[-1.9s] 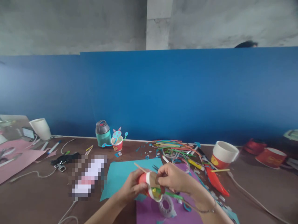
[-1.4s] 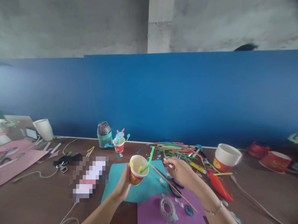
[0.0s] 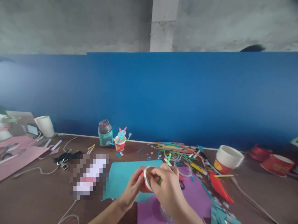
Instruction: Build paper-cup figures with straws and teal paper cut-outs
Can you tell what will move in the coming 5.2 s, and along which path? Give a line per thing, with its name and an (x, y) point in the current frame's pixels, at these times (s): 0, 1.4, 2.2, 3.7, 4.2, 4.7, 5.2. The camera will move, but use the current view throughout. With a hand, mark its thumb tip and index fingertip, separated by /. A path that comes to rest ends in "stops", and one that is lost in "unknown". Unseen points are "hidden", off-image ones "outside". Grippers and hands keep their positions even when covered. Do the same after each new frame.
red paper cup with yellow logo: (146, 180) (147, 182) (149, 184) (151, 184) (151, 185) (151, 183) (149, 181)
left hand: (143, 174)/(151, 172) (147, 177)/(154, 174) (148, 178)/(155, 175) (158, 202)/(155, 177) (158, 203)/(155, 177) (158, 199)/(154, 173) (154, 194)/(151, 170)
right hand: (151, 174)/(149, 181) (150, 176)/(148, 183) (153, 171)/(151, 171) (153, 171)/(153, 175) (153, 169)/(153, 176) (156, 167)/(154, 167) (154, 172)/(150, 176)

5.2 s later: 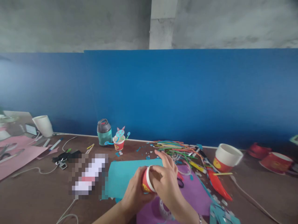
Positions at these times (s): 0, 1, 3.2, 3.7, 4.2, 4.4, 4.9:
red paper cup with yellow logo: (148, 180) (148, 179) (143, 169) (142, 168) (143, 168) stops
yellow straw: hidden hidden (139, 165) (138, 164) (140, 165) (141, 166) (144, 171)
black-handled scissors: (179, 182) (179, 182) (164, 174) (164, 174) (163, 173) (160, 173) (158, 178)
left hand: (153, 192)/(150, 169) (153, 190)/(150, 170) (149, 177)/(142, 164) (148, 175)/(141, 163) (149, 175)/(142, 163) (149, 176)/(143, 163) (143, 174)/(139, 161)
right hand: (153, 171)/(149, 174) (155, 173)/(149, 176) (170, 180)/(166, 178) unknown

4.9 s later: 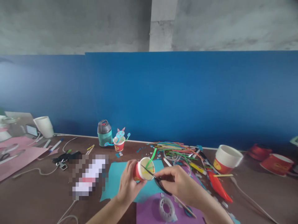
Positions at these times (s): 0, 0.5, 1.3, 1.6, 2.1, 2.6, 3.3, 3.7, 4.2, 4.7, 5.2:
red paper cup with yellow logo: (144, 169) (141, 167) (138, 167) (143, 170) (146, 178) (147, 180) (148, 179) (148, 178) (158, 195) (158, 192) (155, 187)
green straw: (152, 158) (146, 156) (144, 152) (150, 158) (160, 161) (162, 160) (162, 158) (165, 159) (171, 197) (168, 205) (166, 193)
yellow straw: (144, 172) (143, 167) (134, 167) (139, 172) hidden hidden hidden hidden (156, 181) (159, 173) (160, 166)
black-handled scissors: (158, 180) (151, 177) (170, 185) (175, 187) (186, 190) stops
left hand: (143, 176)/(139, 163) (140, 171)/(135, 160) (143, 174)/(138, 160) (147, 181)/(142, 162) (149, 189)/(149, 170) (149, 191)/(151, 172) (152, 190)/(150, 170) (152, 187)/(150, 170) (156, 210)/(158, 181) (158, 211)/(159, 181) (156, 206)/(154, 176)
right hand: (160, 182)/(153, 185) (154, 179)/(148, 180) unknown

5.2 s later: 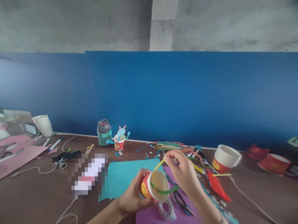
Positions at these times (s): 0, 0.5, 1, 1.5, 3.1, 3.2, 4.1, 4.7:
red paper cup with yellow logo: (154, 186) (146, 171) (148, 176) (150, 179) (149, 180) (149, 180) (148, 177) (145, 168)
green straw: (165, 192) (154, 178) (159, 168) (155, 168) (160, 165) (159, 165) (154, 162) (149, 176)
yellow straw: (159, 165) (148, 156) (155, 161) hidden hidden hidden (156, 159) (147, 154)
left hand: (156, 205)/(153, 175) (146, 184)/(146, 163) (146, 182)/(150, 172) (145, 179)/(153, 173) (147, 185)/(152, 176) (147, 186)/(153, 176) (148, 182)/(150, 172) (147, 175)/(141, 164)
right hand: (166, 155)/(165, 158) (163, 179)/(154, 177) (156, 170)/(153, 167) (157, 169)/(151, 169) (154, 177)/(154, 188) (154, 178)/(154, 189) (156, 172)/(151, 176) (153, 189)/(155, 197)

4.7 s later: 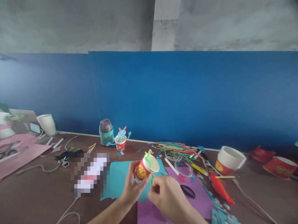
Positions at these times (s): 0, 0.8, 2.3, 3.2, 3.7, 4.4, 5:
red paper cup with yellow logo: (146, 168) (147, 171) (148, 175) (155, 179) stops
green straw: (151, 176) (157, 187) (157, 190) (134, 176) (139, 163) (141, 158) (138, 159)
yellow straw: (149, 154) (147, 157) (146, 158) (161, 158) hidden hidden hidden
left hand: (148, 176)/(142, 164) (149, 181)/(142, 165) (150, 185)/(145, 166) (149, 175)/(158, 173) (157, 172)/(157, 165) (157, 173)/(155, 164) (156, 172)/(153, 162)
right hand: (155, 190)/(157, 198) (158, 169)/(161, 178) (160, 176)/(161, 179) (156, 163)/(152, 159) (158, 163)/(160, 170) (158, 167)/(160, 176) (157, 166)/(159, 176)

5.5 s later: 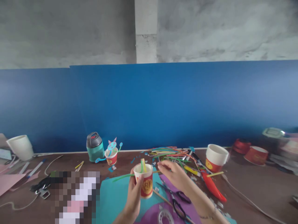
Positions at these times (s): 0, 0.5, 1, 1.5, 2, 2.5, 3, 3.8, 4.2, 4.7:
red paper cup with yellow logo: (144, 180) (144, 181) (147, 183) (151, 184) (156, 192) (154, 199) (155, 197) (155, 203) (154, 205) (155, 201)
green straw: (125, 177) (123, 176) (124, 175) (131, 176) (148, 184) (148, 186) (147, 179) (151, 183) (147, 175) (147, 174)
yellow straw: (151, 170) (154, 167) (156, 164) (156, 172) (155, 174) (154, 174) (154, 174) (157, 182) (156, 181) (157, 179)
left hand: (142, 173)/(140, 165) (139, 172)/(141, 169) (143, 175)/(143, 165) (151, 180)/(149, 164) (145, 169)/(151, 172) (148, 170)/(152, 174) (152, 173)/(152, 180) (155, 173)/(156, 186) (152, 173)/(156, 180) (153, 174)/(154, 177)
right hand: (158, 166)/(156, 167) (154, 163)/(153, 169) (155, 165)/(158, 173) (155, 168)/(161, 177) (157, 172)/(161, 181) (154, 177)/(159, 186) (155, 175)/(159, 183) (158, 187)/(157, 193) (158, 187)/(155, 194) (156, 183)/(163, 188)

